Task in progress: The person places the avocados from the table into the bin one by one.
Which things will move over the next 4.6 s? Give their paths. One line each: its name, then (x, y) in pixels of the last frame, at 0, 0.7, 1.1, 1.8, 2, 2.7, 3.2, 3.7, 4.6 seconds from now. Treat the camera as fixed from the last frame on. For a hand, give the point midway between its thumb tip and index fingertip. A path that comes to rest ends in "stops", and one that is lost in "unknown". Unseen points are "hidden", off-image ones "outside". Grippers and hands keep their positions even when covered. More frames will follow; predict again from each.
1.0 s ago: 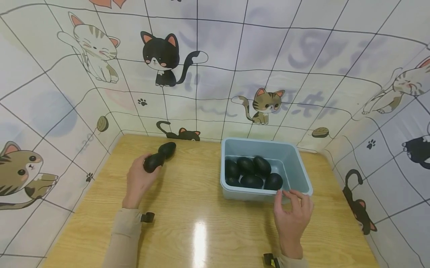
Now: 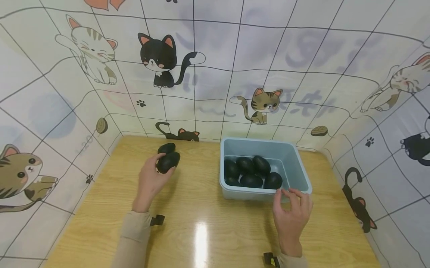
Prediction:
dark avocado: (168, 162) (185, 161) (189, 160) (197, 159) (201, 159) (213, 161) (221, 163) (232, 165) (245, 169)
left hand: (172, 161) (189, 161) (193, 161) (202, 159) (205, 159) (217, 161) (226, 162) (236, 165) (251, 168)

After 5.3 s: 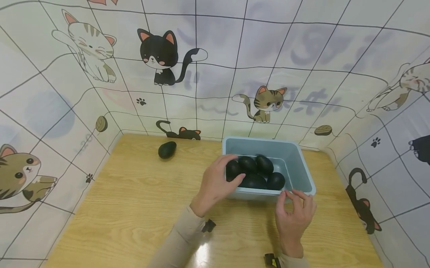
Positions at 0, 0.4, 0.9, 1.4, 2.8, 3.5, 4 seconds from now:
left hand: (243, 166) (237, 164) (230, 162) (223, 162) (206, 160) (202, 158) (196, 155)

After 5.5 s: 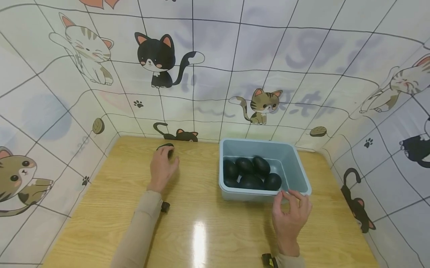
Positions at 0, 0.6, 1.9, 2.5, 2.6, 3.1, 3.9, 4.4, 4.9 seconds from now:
dark avocado: (165, 150) (167, 151) (167, 151) (166, 152) (167, 152) (168, 153) (172, 158) (177, 161) (183, 163)
left hand: (178, 153) (173, 150) (170, 150) (170, 151) (170, 151) (173, 152) (176, 156) (182, 160) (188, 162)

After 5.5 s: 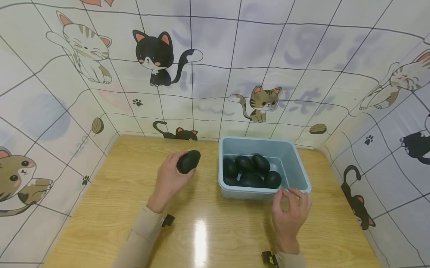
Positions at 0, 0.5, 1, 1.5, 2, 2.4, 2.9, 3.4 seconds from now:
dark avocado: (188, 162) (197, 160) (207, 159) (215, 158) (225, 160) (232, 163) (238, 163) (241, 163)
left hand: (194, 162) (203, 160) (212, 159) (222, 159) (230, 160) (237, 163) (243, 163) (246, 162)

